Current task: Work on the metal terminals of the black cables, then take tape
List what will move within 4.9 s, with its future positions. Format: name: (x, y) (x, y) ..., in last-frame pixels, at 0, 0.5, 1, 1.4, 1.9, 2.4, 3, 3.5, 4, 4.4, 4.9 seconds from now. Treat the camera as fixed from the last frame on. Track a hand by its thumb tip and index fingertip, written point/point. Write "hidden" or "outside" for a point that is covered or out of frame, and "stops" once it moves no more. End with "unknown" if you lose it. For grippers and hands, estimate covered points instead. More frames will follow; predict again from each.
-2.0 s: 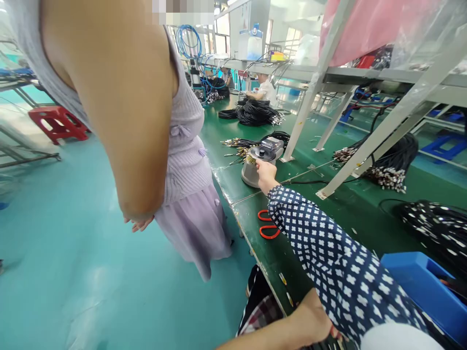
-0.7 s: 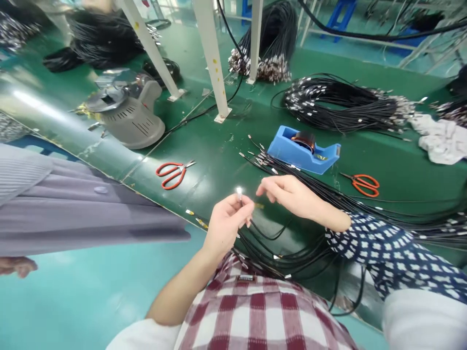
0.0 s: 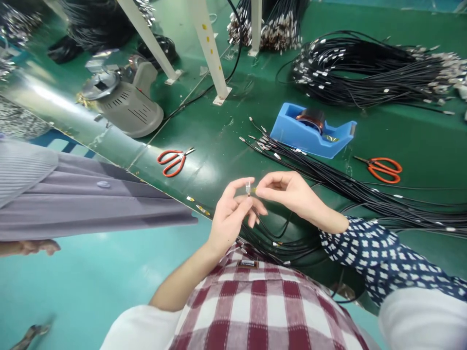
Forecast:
black cable with metal terminal: (269, 233) (270, 233) (270, 234) (269, 235) (270, 234) (272, 236) (275, 237) (274, 244) (273, 240) (277, 243) (257, 197)
left hand: (252, 196)/(252, 182) (255, 200)/(259, 181) (256, 201)/(260, 183) (250, 191)/(258, 185) (258, 198)/(251, 205) (262, 197)/(264, 206) (263, 199)/(264, 198) (260, 203)/(261, 211) (264, 201)/(264, 206) (260, 193)/(264, 199) (203, 170)/(205, 170)
right hand: (255, 192)/(259, 194) (255, 195)/(261, 198) (254, 194)/(261, 198) (251, 192)/(261, 200) (256, 193)/(257, 198) (256, 194)/(260, 196) (261, 193)/(265, 195) (261, 192)/(261, 194) (258, 187)/(256, 189) (259, 187)/(256, 192) (337, 177)/(331, 174)

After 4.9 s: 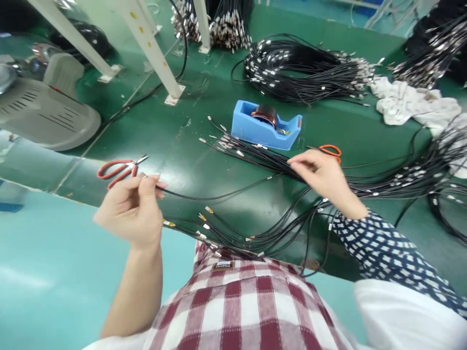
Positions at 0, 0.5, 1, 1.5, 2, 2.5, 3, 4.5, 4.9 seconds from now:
black cable with metal terminal: (219, 196) (190, 202) (142, 214) (130, 217) (136, 215) (145, 212) (157, 204) (166, 206) (170, 204)
left hand: (150, 178)/(153, 177) (129, 194)/(145, 192) (119, 208)/(133, 203) (115, 206)/(122, 210) (124, 205)/(129, 211) (133, 201)/(140, 209) (154, 200)/(157, 199) (154, 193)/(164, 196) (159, 192)/(170, 192)
right hand: (290, 165)/(285, 163) (223, 197)/(225, 199) (142, 212)/(147, 219) (122, 216)/(138, 220) (124, 215)/(146, 216) (137, 213)/(155, 214) (153, 210)/(163, 217) (171, 214)/(173, 223) (172, 211)/(176, 223)

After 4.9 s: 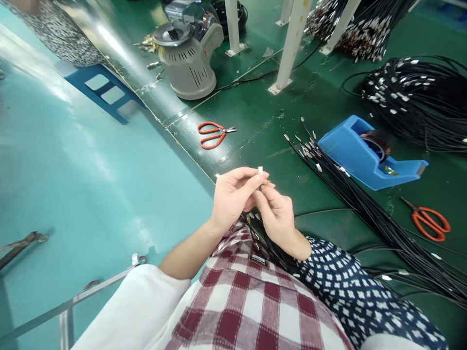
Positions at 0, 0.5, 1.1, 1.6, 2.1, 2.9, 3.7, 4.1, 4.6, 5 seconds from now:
black cable with metal terminal: (260, 187) (260, 187) (258, 188) (259, 187) (262, 185) (261, 187) (262, 186) (261, 182) (308, 213) (308, 213)
left hand: (265, 174)/(265, 177) (265, 177)/(268, 180) (264, 176)/(264, 182) (266, 176)/(265, 181) (267, 173)/(270, 177) (266, 176)/(270, 181) (270, 173)/(272, 179) (268, 171)/(268, 177) (252, 179)/(246, 175) (270, 178)/(269, 174)
right hand: (256, 193)/(252, 205) (256, 194)/(252, 203) (255, 197)/(248, 205) (256, 197)/(250, 205) (259, 192)/(255, 203) (258, 196)/(250, 197) (259, 192)/(253, 198) (257, 191)/(250, 196) (362, 195)/(373, 185) (381, 163)/(416, 146)

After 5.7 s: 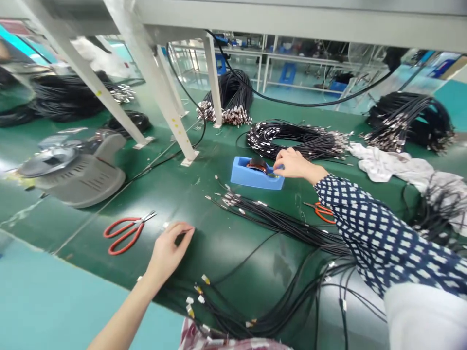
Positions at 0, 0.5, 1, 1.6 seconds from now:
right hand: (275, 173)/(276, 172) (275, 172)/(277, 174) (285, 170)/(287, 171) (284, 179)/(285, 180)

